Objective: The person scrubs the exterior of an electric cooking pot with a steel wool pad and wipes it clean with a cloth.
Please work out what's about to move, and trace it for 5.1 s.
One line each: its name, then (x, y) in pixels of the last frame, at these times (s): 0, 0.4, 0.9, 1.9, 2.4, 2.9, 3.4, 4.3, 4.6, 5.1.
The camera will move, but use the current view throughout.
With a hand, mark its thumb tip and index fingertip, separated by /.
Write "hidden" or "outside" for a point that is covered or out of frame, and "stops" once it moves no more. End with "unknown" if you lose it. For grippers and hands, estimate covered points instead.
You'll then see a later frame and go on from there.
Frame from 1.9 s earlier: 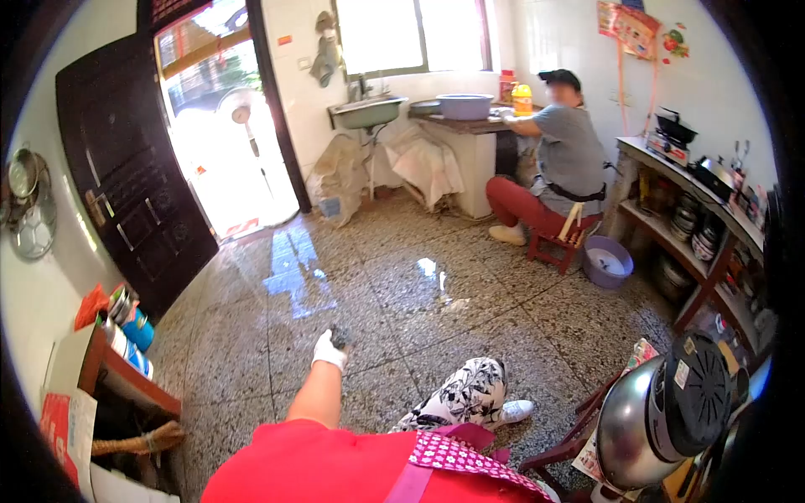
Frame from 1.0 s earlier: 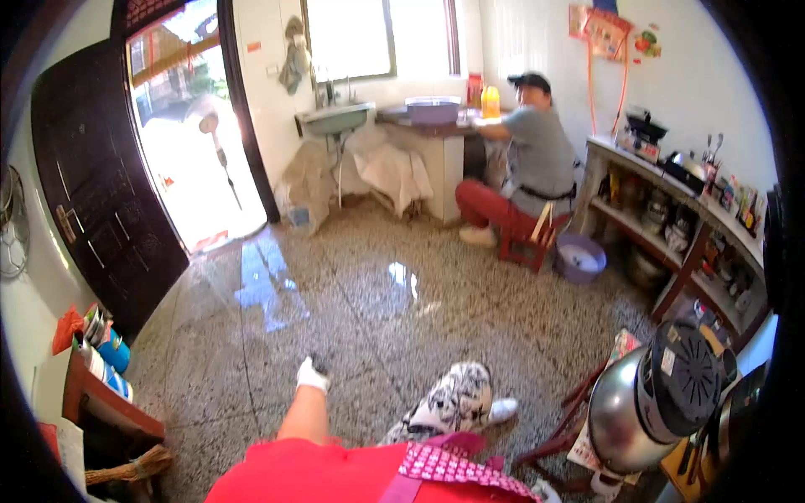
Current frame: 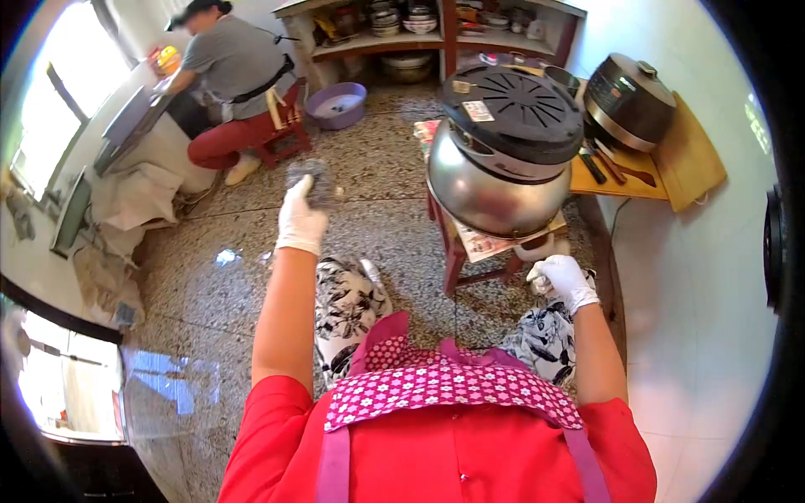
steel wool pad: (312, 182) (408, 138) (452, 184) (424, 125) (436, 187) (431, 122) (430, 149) (434, 151) (450, 99) (453, 183)
left hand: (307, 175)/(309, 165) (412, 138)/(410, 133) (460, 212)/(455, 185) (429, 139)/(430, 121) (451, 198)/(431, 182) (429, 123)/(444, 133) (447, 169)/(440, 147) (447, 175)/(440, 152) (446, 114)/(449, 110) (465, 200)/(457, 174)
right hand: (538, 262)/(534, 271) (576, 125)/(571, 118) (493, 115)/(497, 86) stops

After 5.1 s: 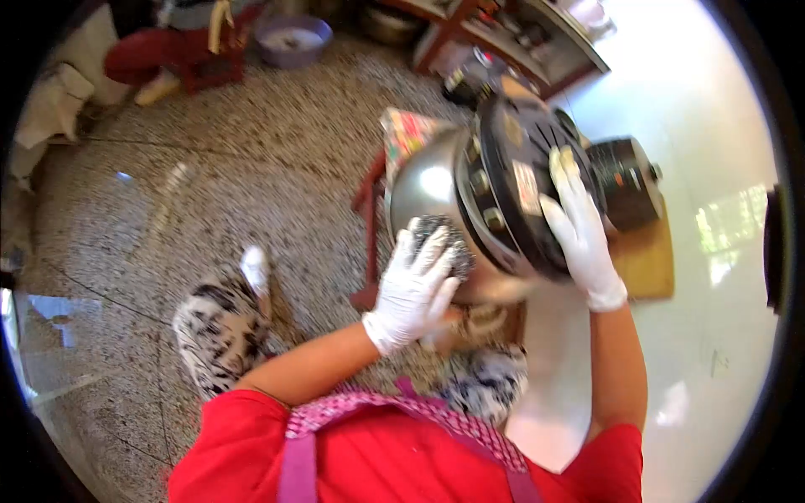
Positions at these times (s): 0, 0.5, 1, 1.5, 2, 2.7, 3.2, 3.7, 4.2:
steel wool pad: (441, 246) (444, 137) (419, 178) (421, 218) (436, 147) (435, 235) (435, 236) (435, 237) (460, 127)
left hand: (450, 275)/(453, 239) (440, 164)/(439, 146) (440, 210)/(435, 176) (444, 262)/(443, 223) (442, 178)/(450, 154) (439, 258)/(447, 222) (471, 121)/(480, 133) (435, 256)/(449, 225) (449, 152)/(458, 138)

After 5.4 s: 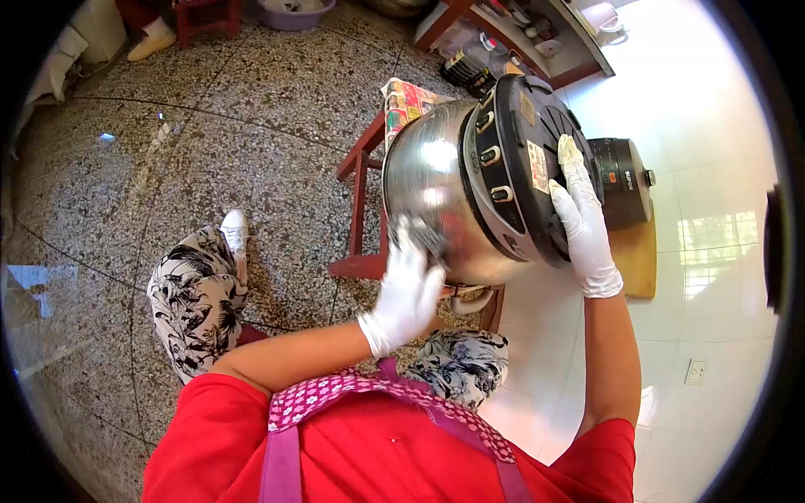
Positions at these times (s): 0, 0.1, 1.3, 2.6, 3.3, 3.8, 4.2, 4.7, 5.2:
steel wool pad: (421, 238) (424, 233) (398, 131) (465, 101) (469, 88) (446, 241) (420, 109) (447, 207) (480, 262)
left hand: (435, 263)/(419, 220) (439, 262)/(420, 218) (397, 142)/(397, 143) (462, 126)/(462, 111) (452, 106)/(461, 101) (446, 265)/(434, 214) (417, 113)/(424, 121) (457, 232)/(451, 190) (473, 285)/(491, 262)

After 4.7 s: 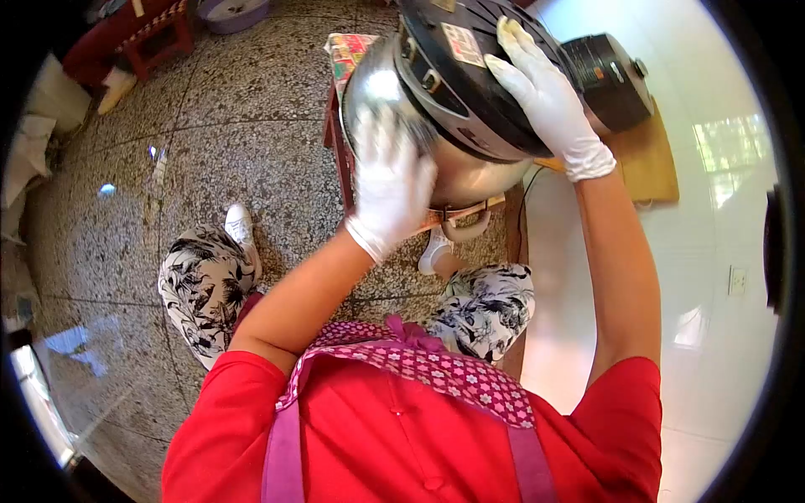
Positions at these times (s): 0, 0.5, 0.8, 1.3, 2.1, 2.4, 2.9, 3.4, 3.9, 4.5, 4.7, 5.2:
steel wool pad: (400, 132) (462, 183) (453, 174) (518, 180) (486, 209) (452, 214) (504, 205) (388, 191) (484, 222) (539, 239) (536, 206) (545, 129)
left hand: (421, 155)/(398, 113) (464, 211)/(473, 180) (430, 195)/(467, 177) (499, 207)/(514, 188) (462, 225)/(486, 210) (425, 225)/(454, 216) (477, 227)/(499, 215) (373, 196)/(397, 182) (478, 199)/(485, 193) (590, 186)/(590, 171) (584, 125)/(590, 115) (563, 125)/(569, 113)
right hand: (495, 62)/(504, 25) (479, 60)/(500, 24) (481, 62)/(503, 27) (493, 68)/(511, 32) (515, 79)/(524, 40) (518, 80)/(529, 40) (512, 81)/(524, 44) (609, 79)/(596, 47) (507, 242)/(478, 221) (551, 231)/(551, 227) (526, 210)/(539, 204) (550, 132)/(540, 126)

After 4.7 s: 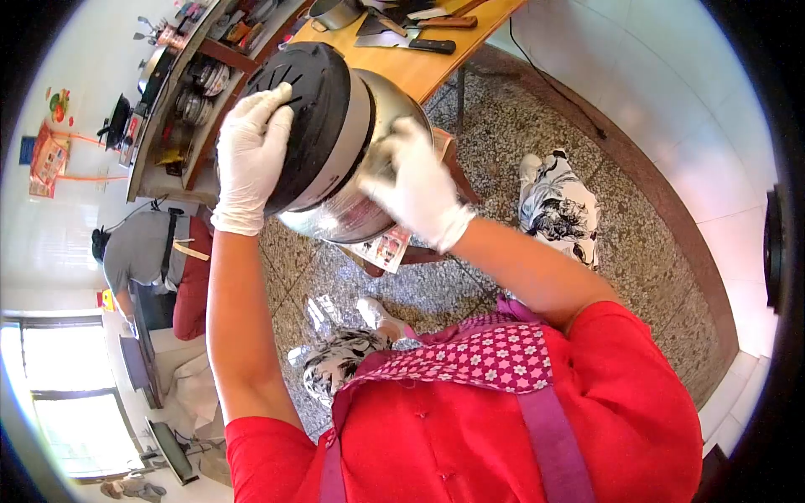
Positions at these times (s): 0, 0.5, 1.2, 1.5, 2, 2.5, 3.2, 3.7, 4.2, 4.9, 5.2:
steel wool pad: (384, 160) (371, 73) (367, 70) (380, 166) (382, 72) (391, 70) (396, 76) (428, 135) (405, 188) (402, 169) (373, 73)
left hand: (283, 112)/(285, 91) (298, 118)/(297, 98) (308, 113)/(304, 96) (303, 114)/(299, 98) (306, 113)/(301, 95) (307, 112)/(295, 83) (305, 112)/(296, 88) (305, 110)/(296, 87) (304, 111)/(292, 90) stops
right hand: (373, 178)/(387, 152) (369, 73)/(371, 74) (372, 75)/(370, 78) (378, 202)/(370, 168) (376, 99)/(377, 88) (388, 79)/(386, 83) (399, 88)/(391, 88) (395, 154)/(418, 122) (378, 207)/(402, 172) (371, 211)/(387, 168) (375, 91)/(373, 79)

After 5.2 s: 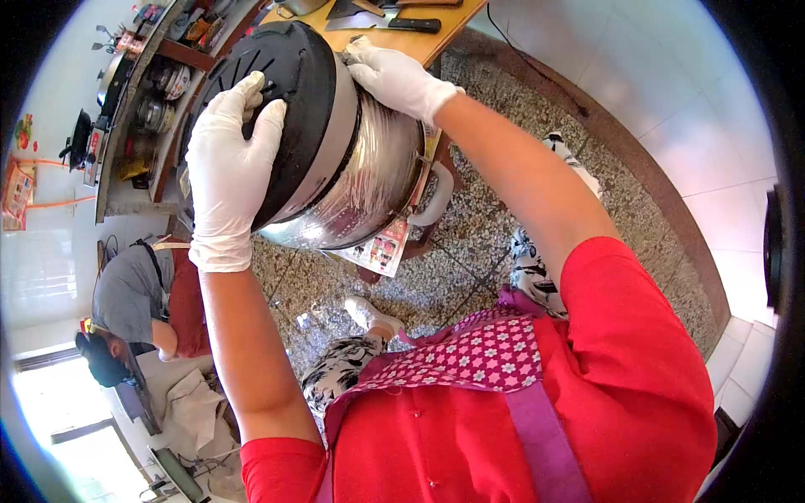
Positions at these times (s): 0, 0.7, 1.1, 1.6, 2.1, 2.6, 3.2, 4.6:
steel wool pad: (353, 53) (394, 71) (302, 239) (404, 101) (322, 215) (367, 73) (352, 52) (367, 59)
right hand: (357, 73)/(353, 60) (382, 100)/(377, 92) (331, 261)/(304, 237) (406, 119)/(395, 93) (331, 245)/(317, 237) (354, 96)/(357, 92) (349, 64)/(351, 66) (377, 69)/(364, 62)

